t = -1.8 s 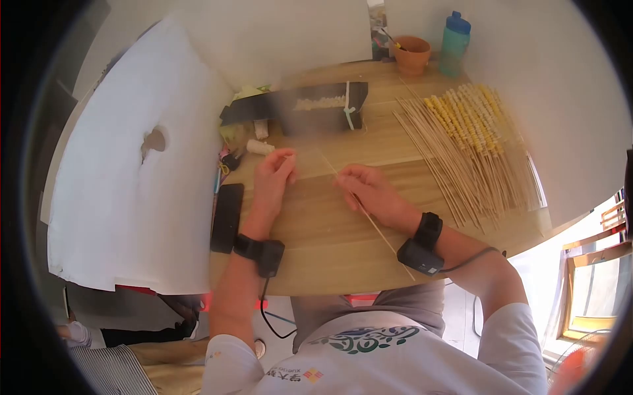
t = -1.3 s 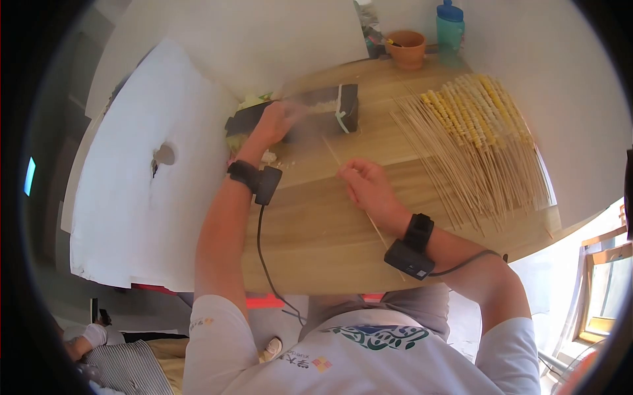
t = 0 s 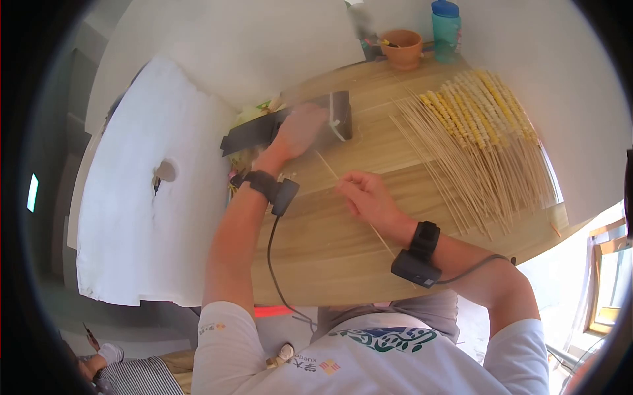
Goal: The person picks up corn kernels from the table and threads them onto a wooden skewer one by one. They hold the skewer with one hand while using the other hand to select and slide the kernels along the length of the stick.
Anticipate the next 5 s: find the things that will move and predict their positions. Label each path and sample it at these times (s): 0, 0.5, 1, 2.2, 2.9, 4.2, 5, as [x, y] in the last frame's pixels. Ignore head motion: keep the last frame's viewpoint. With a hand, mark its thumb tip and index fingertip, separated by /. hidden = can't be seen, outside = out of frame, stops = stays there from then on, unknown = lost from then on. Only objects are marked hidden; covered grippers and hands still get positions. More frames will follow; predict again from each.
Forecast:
left hand: [324, 119]/[326, 114] [328, 117]/[325, 115] [327, 116]/[320, 118] [317, 175]/[307, 183] [293, 171]/[302, 173] [318, 195]/[317, 190] [300, 175]/[303, 171]

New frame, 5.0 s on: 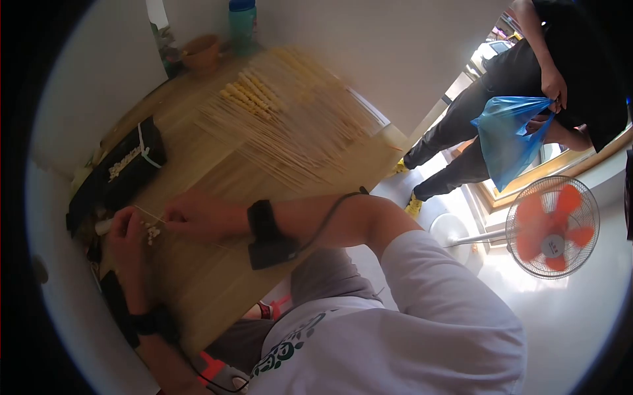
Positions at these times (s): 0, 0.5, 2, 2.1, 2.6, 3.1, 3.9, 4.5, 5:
pale corn kernel: hidden hidden [126, 210] [126, 210] [126, 209] [127, 209] [128, 206] [130, 208] [139, 208]
left hand: [134, 215]/[135, 210] [126, 218]/[125, 207] [120, 215]/[123, 208] [120, 215]/[124, 209] [119, 213]/[124, 207] [120, 213]/[126, 208] [122, 212]/[127, 205] [122, 212]/[129, 205] [142, 213]/[149, 207]
right hand: [170, 225]/[173, 220] [167, 235]/[166, 230] [164, 231]/[171, 235] [165, 232]/[171, 235] [163, 229]/[169, 234] [163, 229]/[168, 235] [163, 229]/[170, 232] [165, 227]/[172, 230] [162, 222]/[167, 225]

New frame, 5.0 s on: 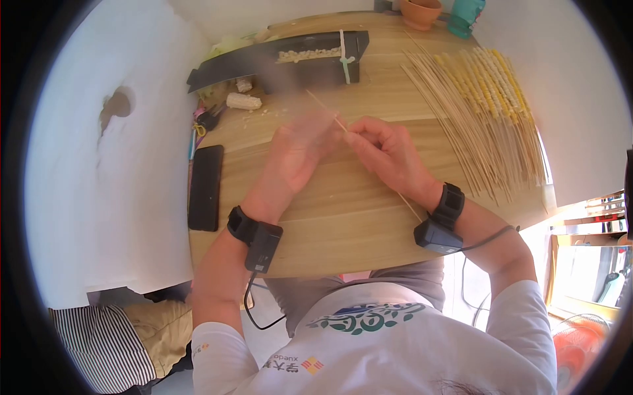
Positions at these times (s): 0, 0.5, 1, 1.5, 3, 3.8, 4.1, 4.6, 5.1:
wooden skewer: [368, 156] [354, 148] [359, 140] [336, 125] [338, 116] [334, 128] [332, 134] [324, 145] [323, 144]
pale corn kernel: [319, 107] [334, 115] [349, 123] hidden [348, 125] [351, 140] [355, 150] [349, 159] [350, 160]
left hand: [323, 114]/[333, 114] [299, 101]/[311, 99] [337, 124]/[348, 121] [313, 110]/[323, 106] [290, 123]/[291, 120] [281, 115]/[277, 113] [260, 98]/[261, 92] [248, 108]/[253, 100] [248, 107]/[253, 98]
right hand: [349, 138]/[348, 145] [347, 143]/[349, 152] [350, 133]/[347, 143] [348, 141]/[351, 152] [352, 131]/[351, 144] [354, 145]/[355, 157] [359, 153]/[362, 165] [355, 165]/[360, 174] [355, 164]/[360, 175]

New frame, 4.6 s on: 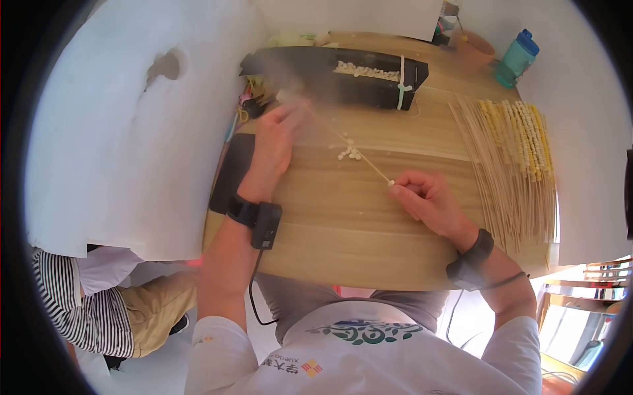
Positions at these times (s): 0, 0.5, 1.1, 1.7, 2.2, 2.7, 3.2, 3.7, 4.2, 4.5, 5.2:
wooden skewer: [370, 163] [369, 162] [368, 164] [370, 163] [371, 163] [380, 156] [389, 149] [395, 149] [391, 154] [387, 155] [370, 162]
pale corn kernel: [391, 183] [391, 183] [391, 186] [392, 184] [393, 184] [396, 175] [403, 169] [404, 164] [401, 170] [399, 172] [392, 183]
pale corn kernel: hidden hidden [305, 105] [307, 103] [308, 103] [354, 127] [398, 164] [402, 161] [399, 167] [397, 169] [389, 181]
left hand: [302, 107]/[307, 101] [303, 107]/[308, 99] [303, 110]/[305, 99] [302, 107]/[301, 98] [303, 108]/[300, 104] [348, 134]/[348, 127] [382, 175]/[390, 164] [350, 140]/[351, 129] [326, 147]/[325, 139] [324, 141]/[322, 138] [296, 104]/[301, 95]
right hand: [395, 190]/[396, 199] [395, 188]/[397, 199] [394, 191]/[398, 201] [396, 190]/[398, 200] [398, 189]/[398, 198] [401, 181]/[400, 192] [407, 174]/[402, 186] [408, 170]/[404, 182] [405, 175]/[405, 186] [403, 178]/[404, 189] [397, 189]/[399, 199]

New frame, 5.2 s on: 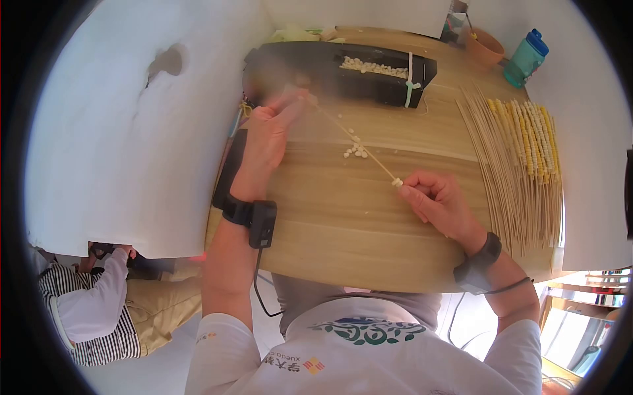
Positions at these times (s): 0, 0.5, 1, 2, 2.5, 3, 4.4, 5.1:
pale corn kernel: [306, 97] [305, 99] [305, 97] [306, 96] [306, 95] [310, 97] [312, 100] [360, 133]
left hand: [301, 101]/[307, 91] [307, 103]/[311, 93] [300, 99]/[306, 91] [299, 100]/[301, 89] [300, 99]/[303, 87] [302, 100]/[304, 89] [301, 101]/[307, 103] [381, 154]/[386, 151]

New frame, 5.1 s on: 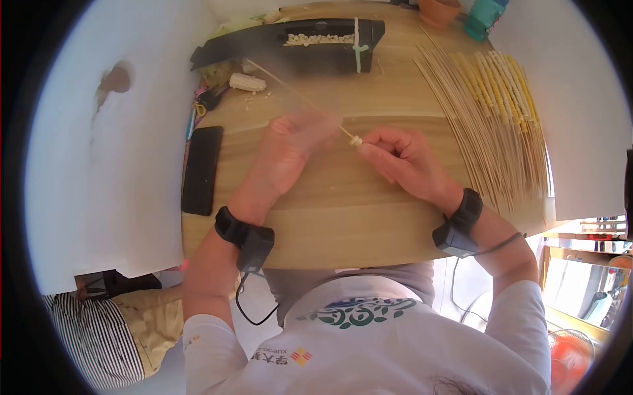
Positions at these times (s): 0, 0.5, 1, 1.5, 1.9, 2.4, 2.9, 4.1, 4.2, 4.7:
wooden skewer: [333, 121] [336, 118] [339, 121] [342, 124] [332, 127] [332, 134] stops
pale corn kernel: [307, 107] [351, 129] [352, 132] [354, 136] [352, 142] [349, 146] stops
left hand: [331, 123]/[337, 120] [335, 127]/[340, 123] [302, 120]/[305, 109] [287, 113]/[290, 111] [243, 90]/[250, 83] [238, 88]/[246, 84] stops

